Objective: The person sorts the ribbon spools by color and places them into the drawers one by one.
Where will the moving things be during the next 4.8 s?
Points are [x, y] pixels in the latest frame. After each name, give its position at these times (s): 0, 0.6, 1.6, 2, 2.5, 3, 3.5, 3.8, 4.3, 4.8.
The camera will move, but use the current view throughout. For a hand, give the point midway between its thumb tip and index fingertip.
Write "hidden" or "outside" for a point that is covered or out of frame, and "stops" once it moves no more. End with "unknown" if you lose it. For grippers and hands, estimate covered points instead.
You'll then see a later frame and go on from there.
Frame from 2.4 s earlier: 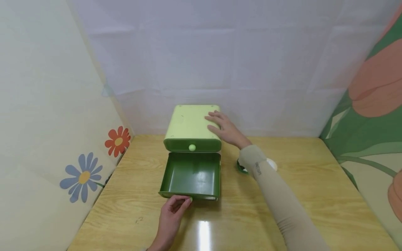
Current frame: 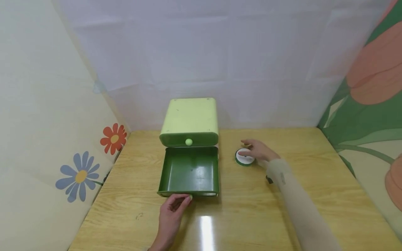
green ribbon spool: [245, 158] [244, 156] [242, 154] [239, 153] [235, 158] [226, 163] [213, 164] [206, 166] [202, 165] [204, 177]
right hand: [233, 147] [234, 157] [232, 153] [229, 153] [224, 157] [216, 163] [202, 164] [195, 165] [191, 166] [191, 167]

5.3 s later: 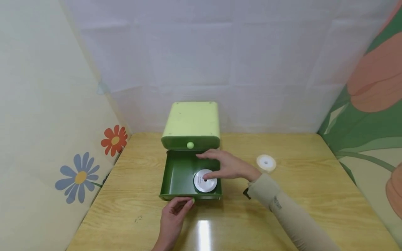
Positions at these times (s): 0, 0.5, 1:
right hand: [193, 167] [203, 138] [202, 114]

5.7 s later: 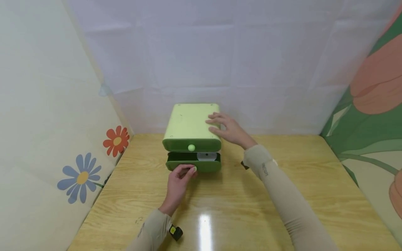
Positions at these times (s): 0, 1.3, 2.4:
left hand: [188, 168] [188, 159] [189, 158]

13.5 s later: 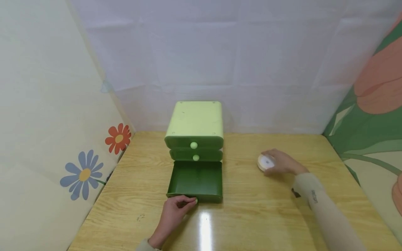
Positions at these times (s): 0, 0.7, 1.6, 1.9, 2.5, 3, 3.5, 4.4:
cream ribbon spool: [266, 163] [259, 162] [234, 173] [224, 176] [211, 176] [208, 175] [207, 175] [207, 183]
right hand: [256, 163] [249, 162] [224, 175] [214, 178] [201, 178] [198, 177] stops

